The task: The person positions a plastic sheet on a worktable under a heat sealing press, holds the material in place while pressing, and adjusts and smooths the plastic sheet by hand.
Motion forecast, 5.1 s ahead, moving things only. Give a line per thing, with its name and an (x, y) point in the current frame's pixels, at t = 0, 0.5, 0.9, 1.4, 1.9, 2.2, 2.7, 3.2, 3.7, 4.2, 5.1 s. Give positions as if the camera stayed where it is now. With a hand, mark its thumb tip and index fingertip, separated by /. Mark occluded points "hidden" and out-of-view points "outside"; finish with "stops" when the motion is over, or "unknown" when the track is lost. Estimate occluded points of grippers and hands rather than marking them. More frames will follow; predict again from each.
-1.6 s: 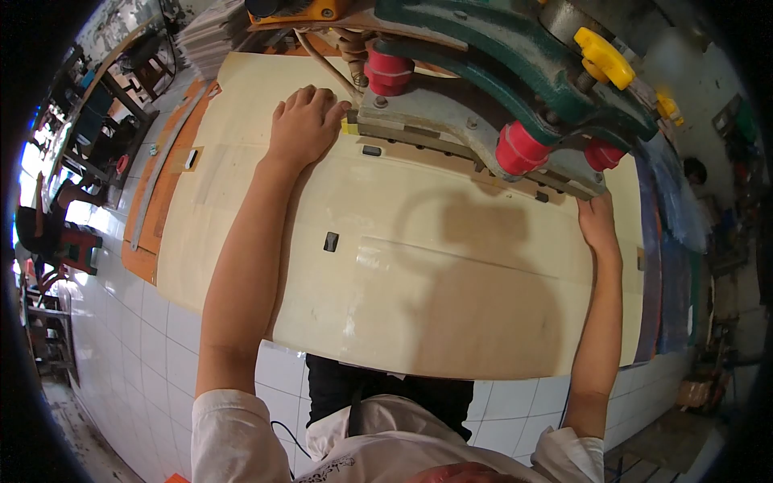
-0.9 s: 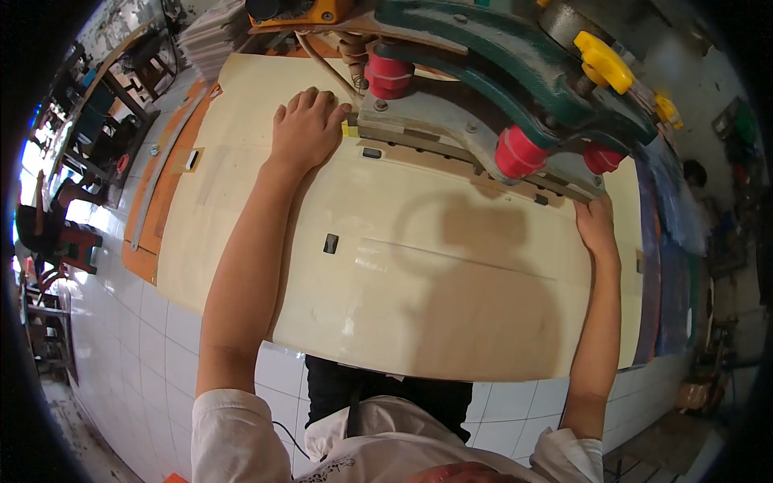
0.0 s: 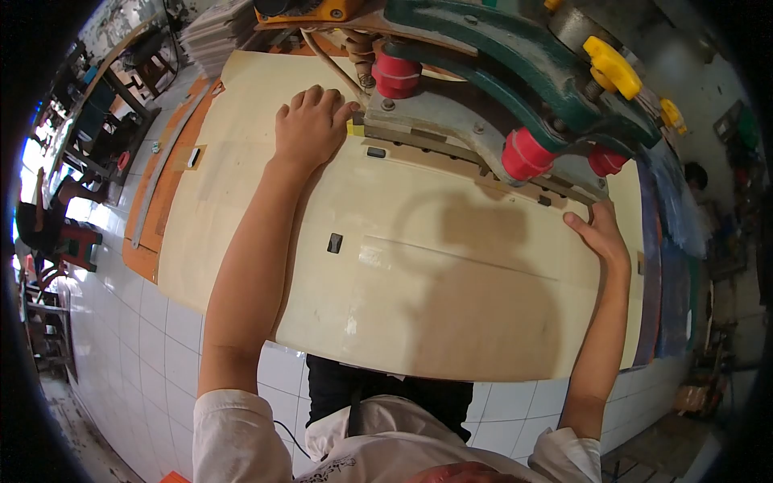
right hand: (564, 217)/(579, 181) (562, 220)/(578, 184) (560, 219)/(576, 181) (558, 215)/(572, 192) (555, 214)/(569, 194) (554, 213)/(568, 186) (556, 215)/(571, 190) (557, 215)/(570, 191) (557, 214)/(571, 186) (556, 213)/(570, 195) (558, 212)/(568, 192)

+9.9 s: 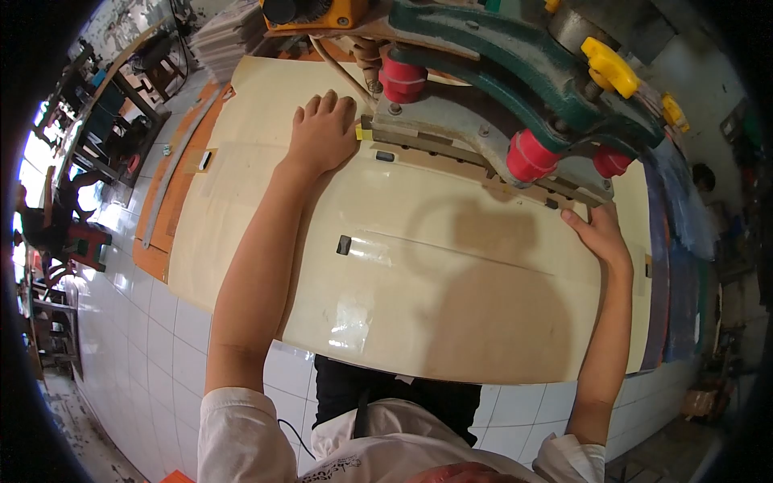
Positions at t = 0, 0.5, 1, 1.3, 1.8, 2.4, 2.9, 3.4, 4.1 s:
clear plastic sheet: (457, 263) (456, 261) (453, 252) (451, 244) (453, 238) (456, 237) (456, 241) (456, 252) (450, 262)
left hand: (353, 126)/(346, 101) (355, 124)/(347, 105) (354, 123)/(349, 102) (354, 122)/(348, 101) (353, 122)/(348, 102) (357, 125)/(349, 106) (322, 90)/(324, 88) (280, 130)/(280, 132) (342, 178)/(328, 139)
right hand: (563, 213)/(574, 191) (563, 215)/(577, 189) (563, 215)/(582, 188) (561, 213)/(584, 183) (565, 211)/(585, 182) (582, 197)/(584, 181) (637, 199)/(629, 195) (691, 225)/(689, 212) (577, 251)/(588, 216)

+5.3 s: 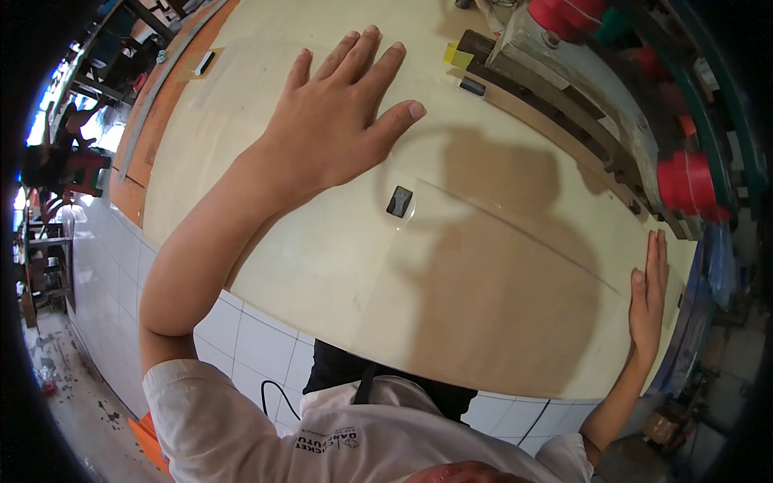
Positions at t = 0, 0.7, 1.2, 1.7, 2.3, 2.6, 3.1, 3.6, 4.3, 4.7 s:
left hand: (410, 109)/(392, 46) (415, 181)/(425, 75) (411, 182)/(423, 73) stops

